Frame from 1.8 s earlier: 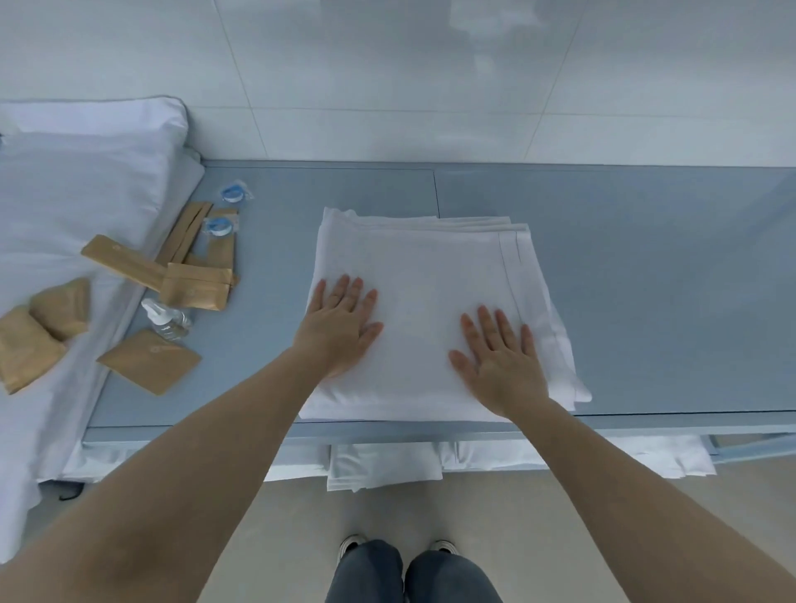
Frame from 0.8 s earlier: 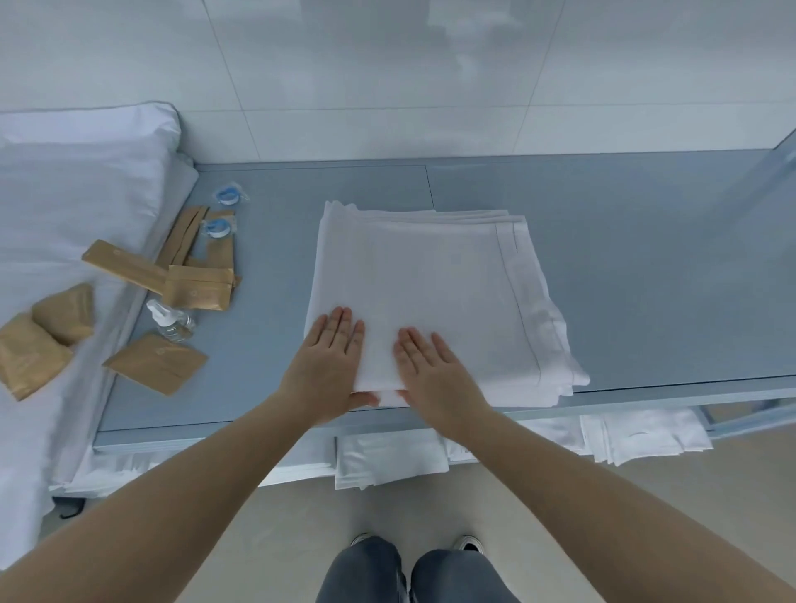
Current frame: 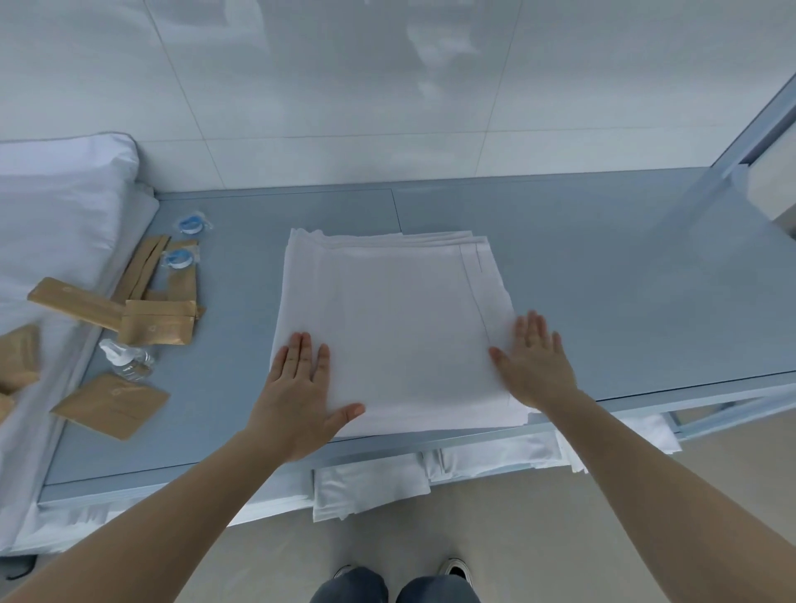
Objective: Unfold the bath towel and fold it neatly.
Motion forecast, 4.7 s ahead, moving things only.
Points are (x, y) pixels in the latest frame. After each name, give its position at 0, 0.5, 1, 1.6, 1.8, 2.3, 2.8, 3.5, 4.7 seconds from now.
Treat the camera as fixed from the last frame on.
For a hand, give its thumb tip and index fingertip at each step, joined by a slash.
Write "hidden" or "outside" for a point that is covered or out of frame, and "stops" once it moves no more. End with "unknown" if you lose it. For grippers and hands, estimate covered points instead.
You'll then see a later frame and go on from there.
folded white bath towel: (398, 331) (398, 331) (398, 331) (398, 331) (398, 331) (398, 331) (400, 336) (407, 380) (409, 457)
left hand: (358, 399)/(320, 338) (344, 342)/(296, 301) (343, 343)/(294, 301) (336, 345)/(290, 303) (337, 347)/(291, 306) (340, 347)/(294, 310) (333, 329)/(307, 295) (339, 385)/(309, 346) (317, 477)/(297, 417)
right hand: (493, 346)/(520, 317) (377, 338)/(369, 305) (297, 297)/(279, 280) (294, 290)/(276, 273) (305, 253)/(304, 229) (365, 303)/(358, 277) (462, 322)/(498, 292) (481, 371)/(516, 336) (504, 447)/(528, 395)

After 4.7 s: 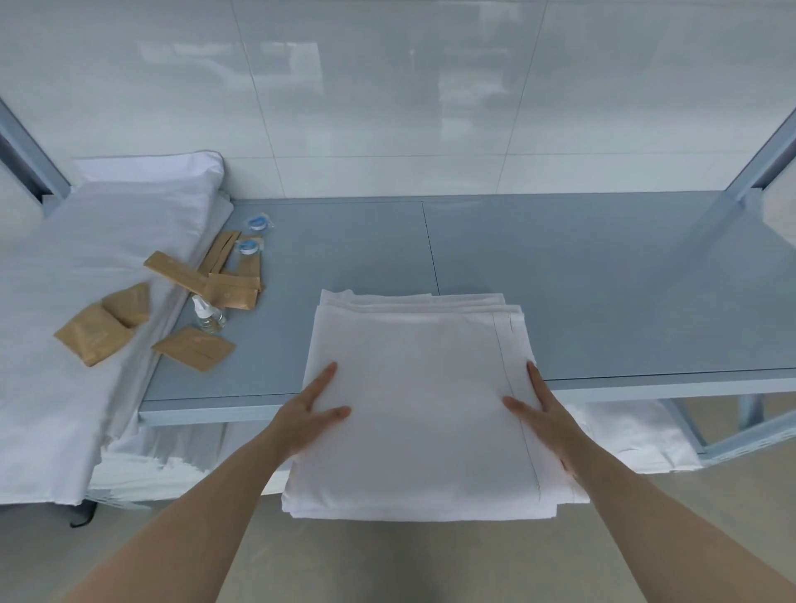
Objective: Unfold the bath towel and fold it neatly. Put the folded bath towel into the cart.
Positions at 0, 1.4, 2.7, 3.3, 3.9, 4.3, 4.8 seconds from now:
folded white bath towel: (423, 404) (651, 500) outside outside outside outside outside
left hand: (348, 404)/(335, 358) (563, 432)/(575, 369) outside outside outside outside outside
right hand: (501, 395)/(526, 358) (795, 554)/outside unknown

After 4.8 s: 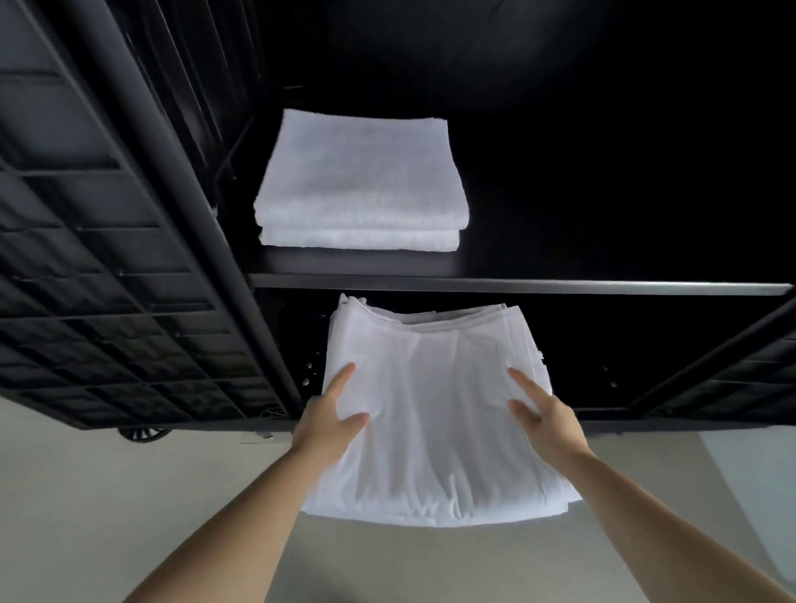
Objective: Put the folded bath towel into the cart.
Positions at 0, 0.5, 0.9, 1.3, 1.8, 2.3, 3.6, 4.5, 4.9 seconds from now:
folded white bath towel: (438, 413) (414, 357) (412, 363) (413, 350) stops
left hand: (364, 411)/(351, 360) (363, 354)/(351, 321) (362, 369)/(350, 339) (360, 357)/(350, 332) (379, 398)/(385, 359) (387, 376)/(383, 348) (375, 344)/(348, 318) (380, 348)/(384, 331) (387, 373)/(372, 344)
right hand: (511, 400)/(508, 368) (468, 344)/(470, 320) (464, 365)/(480, 342) (463, 357)/(484, 333) (428, 404)/(420, 364) (412, 383)/(417, 353) (395, 293)/(401, 278) (391, 359)/(391, 337) (437, 368)/(454, 346)

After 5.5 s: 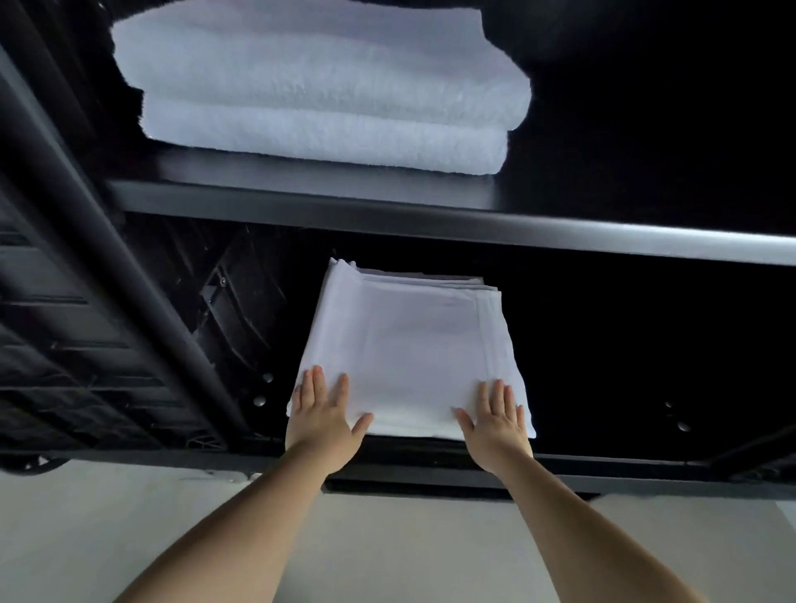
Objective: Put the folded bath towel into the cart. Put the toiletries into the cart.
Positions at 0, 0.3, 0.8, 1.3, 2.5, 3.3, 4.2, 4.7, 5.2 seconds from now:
left hand: (367, 407)/(340, 368) (361, 420)/(311, 372) unknown
right hand: (460, 407)/(486, 381) (499, 437)/(517, 403) unknown

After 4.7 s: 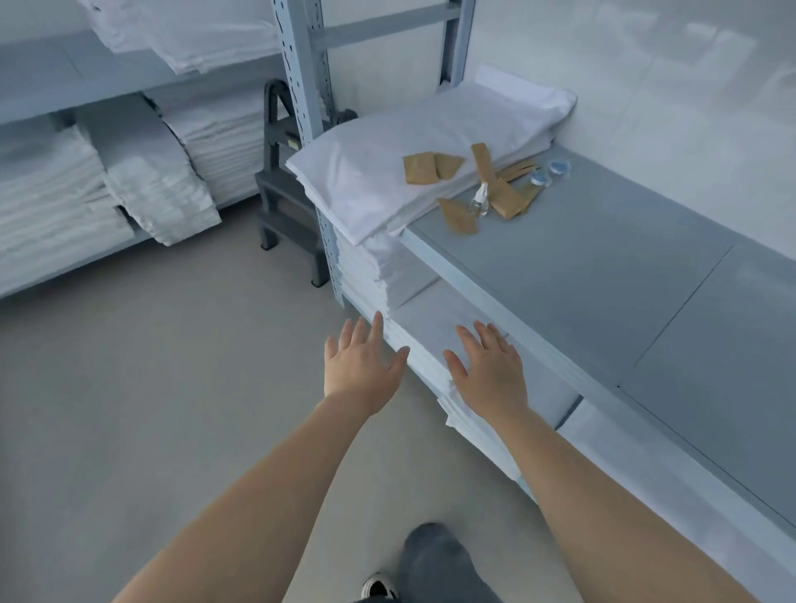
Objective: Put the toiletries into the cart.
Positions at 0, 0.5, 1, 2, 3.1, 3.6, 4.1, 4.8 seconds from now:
larger square brown paper packet: (420, 168) (420, 168) (420, 168) (420, 168) (402, 138) (467, 143) (580, 293) outside
smaller square brown paper packet: (448, 164) (448, 164) (448, 164) (448, 164) (433, 162) (488, 175) (599, 346) outside
left hand: (401, 343)/(374, 307) (417, 244)/(401, 219) (420, 192)/(410, 169) (436, 184)/(437, 161) (390, 145)/(402, 136) (455, 143)/(463, 139) (566, 281)/(577, 286) outside
right hand: (450, 350)/(461, 323) (451, 256)/(464, 243) (441, 213)/(456, 200) (441, 180)/(456, 169) (435, 162)/(437, 152) (479, 169)/(485, 167) (583, 343)/(586, 340) outside

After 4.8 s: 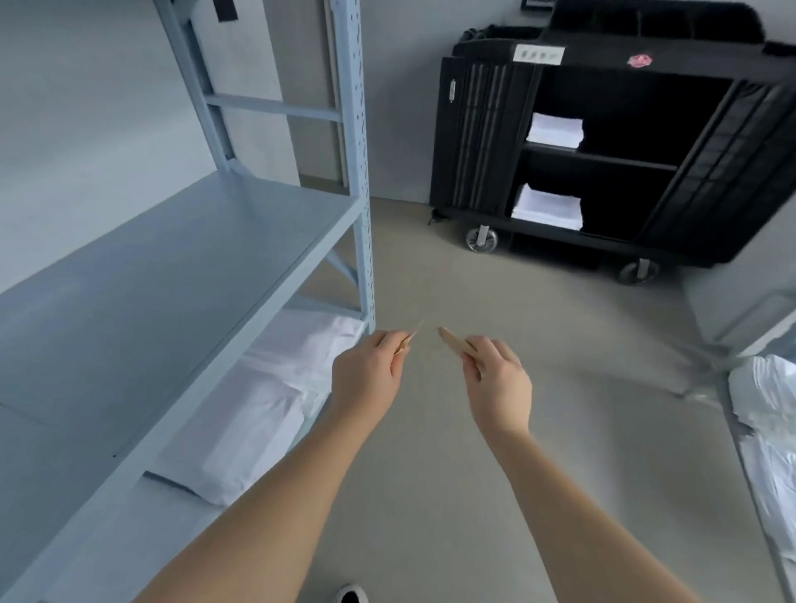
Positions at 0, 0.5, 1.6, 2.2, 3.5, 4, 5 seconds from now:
larger square brown paper packet: (408, 337) (457, 245) (540, 131) (542, 65) (547, 12) (548, 12) (574, 6)
smaller square brown paper packet: (458, 343) (485, 247) (565, 120) (566, 51) (561, 23) (556, 30) (562, 22)
left hand: (399, 347)/(402, 339) (449, 239)/(453, 234) (539, 124)/(541, 121) (543, 61)/(544, 58) (547, 10)/(549, 6) (547, 11)/(549, 7) (571, 5)/outside
right hand: (471, 354)/(467, 347) (494, 252)/(492, 250) (573, 125)/(567, 126) (570, 59)/(565, 58) (563, 26)/(560, 26) (559, 38)/(554, 35) (583, 4)/(579, 2)

